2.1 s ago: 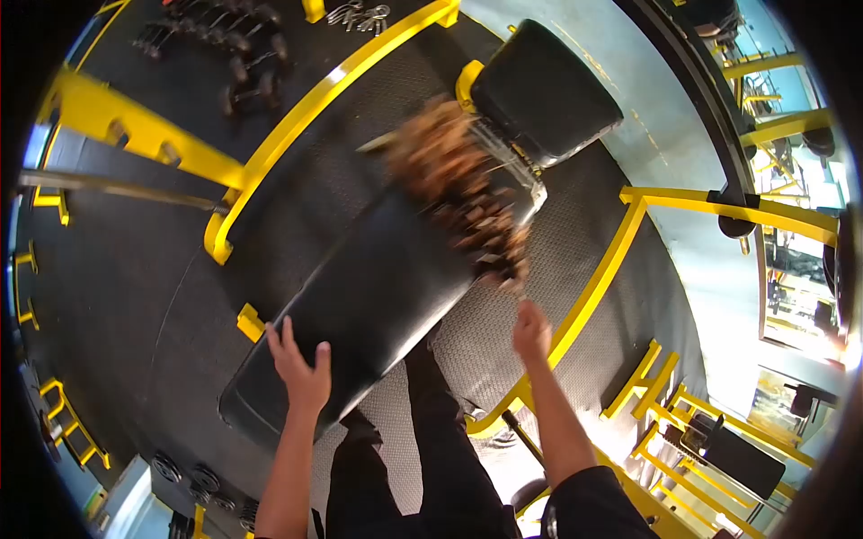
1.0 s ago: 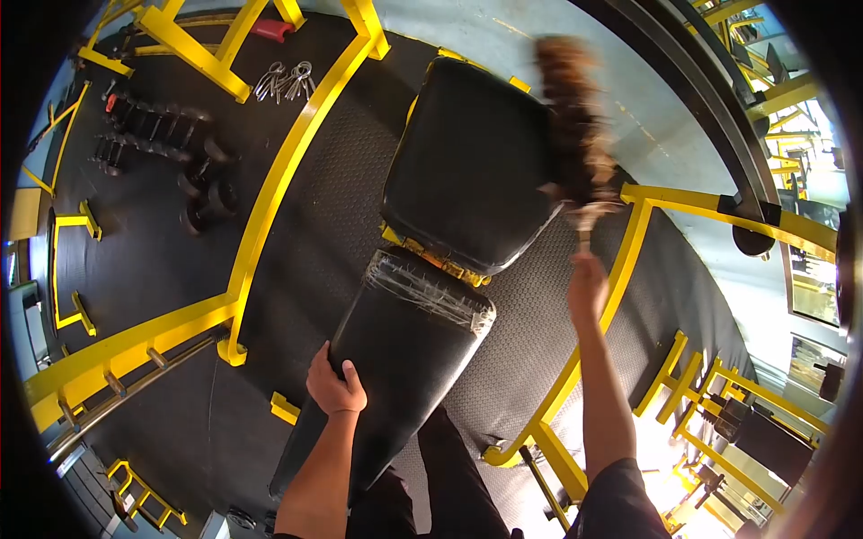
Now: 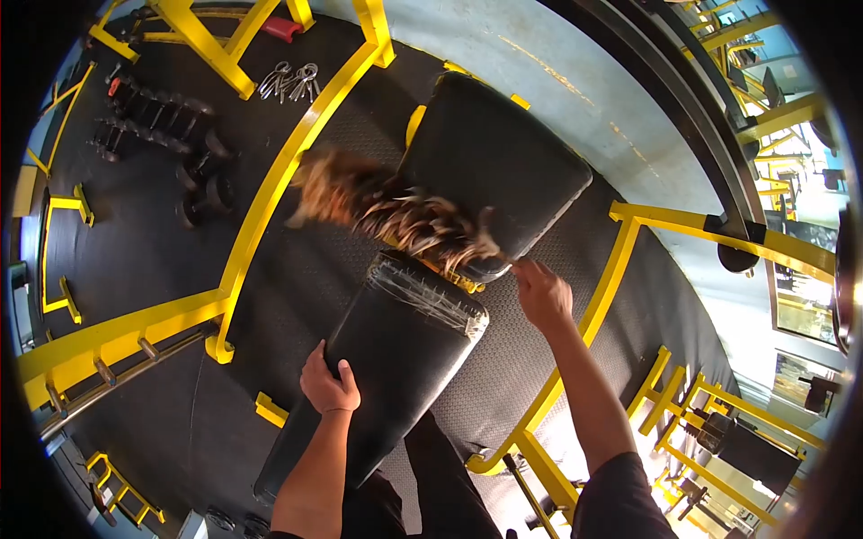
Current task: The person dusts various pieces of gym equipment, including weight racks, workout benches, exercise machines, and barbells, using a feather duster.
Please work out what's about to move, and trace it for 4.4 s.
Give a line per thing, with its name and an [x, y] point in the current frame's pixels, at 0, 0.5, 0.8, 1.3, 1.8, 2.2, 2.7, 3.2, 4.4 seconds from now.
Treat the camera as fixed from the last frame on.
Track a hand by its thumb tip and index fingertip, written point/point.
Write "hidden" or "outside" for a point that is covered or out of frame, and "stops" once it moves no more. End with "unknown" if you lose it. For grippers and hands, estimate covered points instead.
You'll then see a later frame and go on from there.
brown feather duster: [402, 216] [434, 212] [609, 204] [602, 213] [471, 138] [454, 203] [425, 183] [565, 130] [306, 465]
left hand: [344, 360]/[322, 344] [345, 361]/[322, 343] [344, 361]/[322, 344] [344, 361]/[323, 344] [345, 360]/[323, 344] [345, 360]/[323, 345] [344, 360]/[323, 344] [344, 361]/[321, 345] outside/[281, 530]
right hand: [525, 272]/[523, 269] [530, 303]/[531, 303] [576, 300]/[573, 304] [569, 307]/[564, 312] [546, 234]/[547, 232] [542, 305]/[543, 305] [515, 282]/[518, 284] [581, 231]/[578, 239] [370, 523]/[377, 520]

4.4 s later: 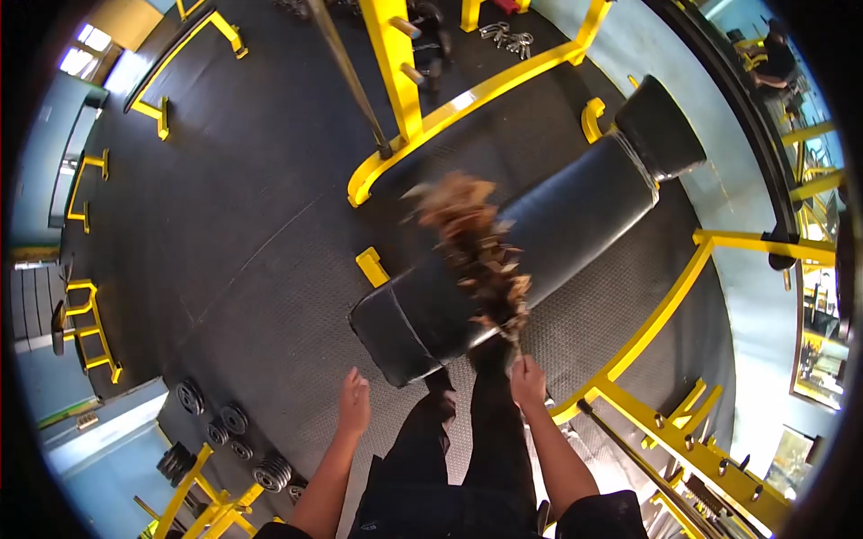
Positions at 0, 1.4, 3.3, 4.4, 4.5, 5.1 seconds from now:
brown feather duster: [483, 261] outside outside [746, 478] [748, 485] [738, 476]
left hand: [363, 383]/[354, 370] [462, 520]/[458, 511] [644, 506]/[641, 502] [723, 487]/[722, 481] [730, 489]/[729, 482] [747, 463]/[739, 460]
right hand: [517, 359]/[518, 366] outside outside [715, 514]/[721, 508] [719, 513]/[723, 509] [711, 512]/[714, 507]

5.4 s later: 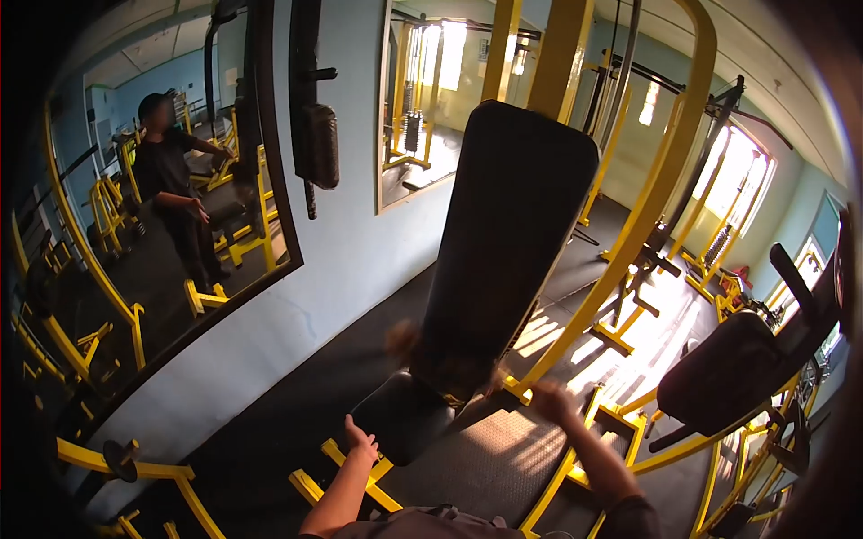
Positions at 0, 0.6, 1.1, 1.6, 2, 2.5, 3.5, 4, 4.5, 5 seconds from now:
brown feather duster: [456, 367] [565, 135] [484, 433] [488, 411] [545, 405] outside [674, 396] [650, 369] [578, 366] [457, 161]
left hand: [344, 419]/[354, 432] [359, 412]/[364, 422] [352, 435]/[356, 440] [374, 442]/[373, 442] [402, 474]/[390, 451] [516, 538]/[515, 520] [669, 448]/[653, 421] [579, 454]/[587, 418] outside/[555, 499] outside
right hand: [531, 392]/[533, 392] [616, 281]/[617, 266] [528, 484]/[532, 485] [552, 446]/[553, 444] [558, 511]/[557, 507] outside [683, 473]/[681, 464] [663, 426]/[662, 415] [617, 432]/[614, 423] [478, 279]/[462, 254]

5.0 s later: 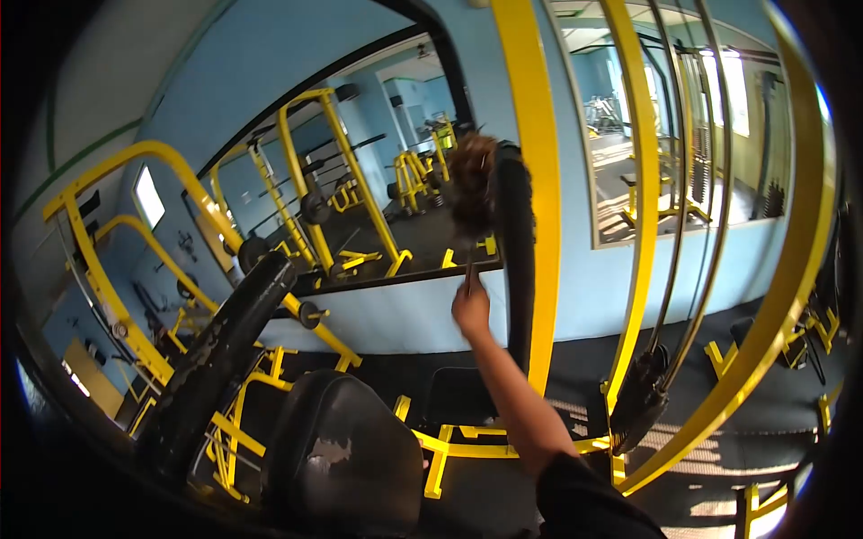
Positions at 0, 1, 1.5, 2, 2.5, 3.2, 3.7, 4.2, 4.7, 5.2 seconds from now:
brown feather duster: [472, 195] [459, 423] outside hidden hidden outside outside outside hidden hidden
left hand: [242, 430]/[247, 400] [329, 368]/[357, 347] [433, 424]/[477, 418] [438, 524]/[464, 536] outside outside outside outside outside unknown
right hand: [463, 286]/[471, 266] [483, 493]/[486, 485] outside unknown

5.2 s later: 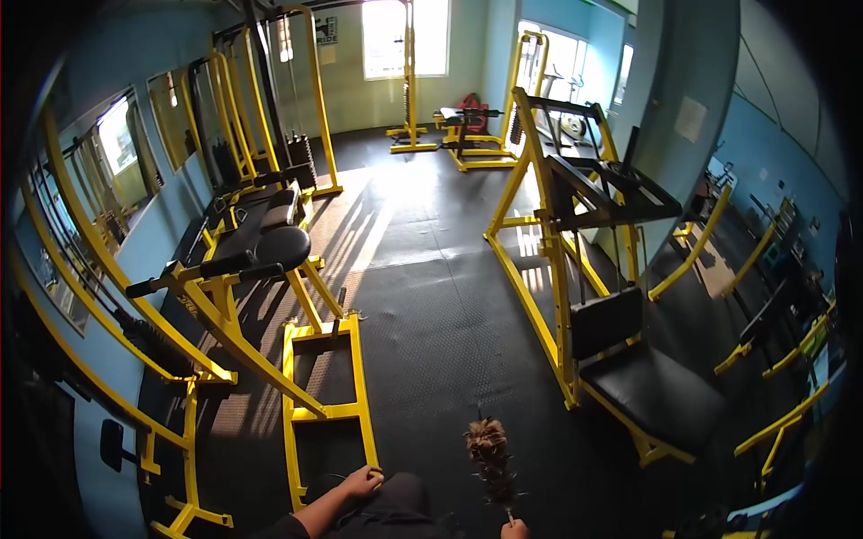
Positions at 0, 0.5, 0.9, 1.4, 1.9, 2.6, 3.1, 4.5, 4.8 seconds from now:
brown feather duster: [494, 465] [503, 402] [487, 274] [441, 219] [356, 182] [285, 199] [285, 193] [275, 213] [283, 198]
left hand: [381, 479]/[377, 472] [372, 409]/[369, 413] [388, 269]/[385, 274] [360, 279]/[361, 289] [351, 251]/[351, 255] [306, 222]/[305, 226] [295, 209]/[290, 217] [277, 222]/[281, 234] [284, 230]/[290, 236]
right hand: [506, 523]/[510, 524] [528, 417]/[531, 423] [505, 317]/[510, 323] [473, 226]/[476, 228] [386, 188]/[390, 191] [316, 188]/[317, 191] [307, 187]/[307, 190] [300, 193]/[299, 196] [308, 190]/[308, 192]

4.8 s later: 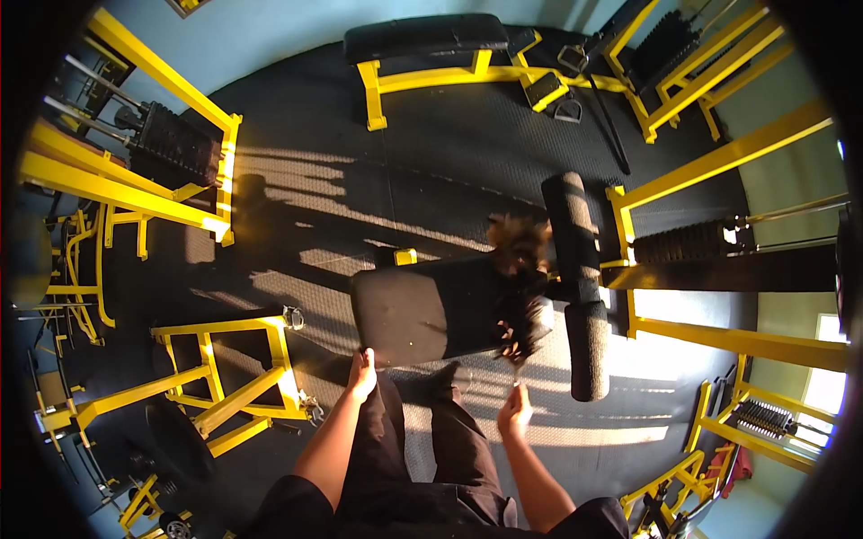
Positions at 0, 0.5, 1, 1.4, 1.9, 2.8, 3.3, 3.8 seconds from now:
brown feather duster: [520, 291] [293, 353] [262, 263] [312, 165] [384, 45] [385, 50] [341, 46] [518, 42]
left hand: [368, 349]/[368, 354] [295, 397]/[303, 410] [201, 361]/[205, 357] [212, 266]/[217, 269] [234, 120]/[236, 127] [332, 48]/[328, 50] [337, 46]/[330, 62] [378, 23]/[372, 33]
right hand: [514, 393]/[514, 386] [372, 416]/[378, 412] [324, 339]/[333, 331] [338, 226]/[351, 227] [399, 91]/[407, 99] [420, 65]/[421, 73] [370, 62]/[374, 69] [493, 58]/[486, 66]

